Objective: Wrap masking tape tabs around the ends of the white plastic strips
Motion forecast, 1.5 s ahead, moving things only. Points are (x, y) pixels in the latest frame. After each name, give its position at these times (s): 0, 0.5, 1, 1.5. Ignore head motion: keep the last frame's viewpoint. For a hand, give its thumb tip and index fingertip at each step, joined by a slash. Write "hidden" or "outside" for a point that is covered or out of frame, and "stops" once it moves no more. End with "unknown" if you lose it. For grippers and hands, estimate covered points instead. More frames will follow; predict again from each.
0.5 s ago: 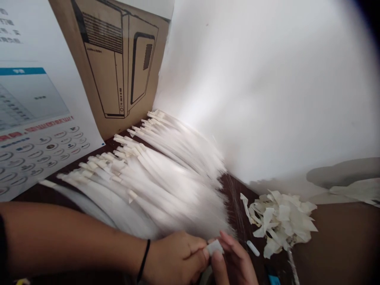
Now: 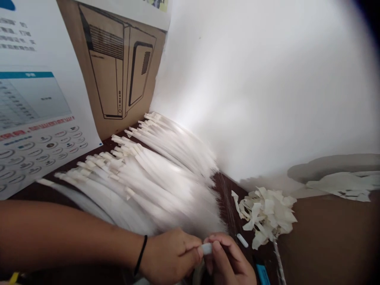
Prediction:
bundle of white plastic strips: (205, 249) (206, 248) (206, 242) (210, 242)
left hand: (215, 251)/(197, 275) (215, 251)/(204, 275) (212, 244)/(196, 260) (215, 243)/(198, 257)

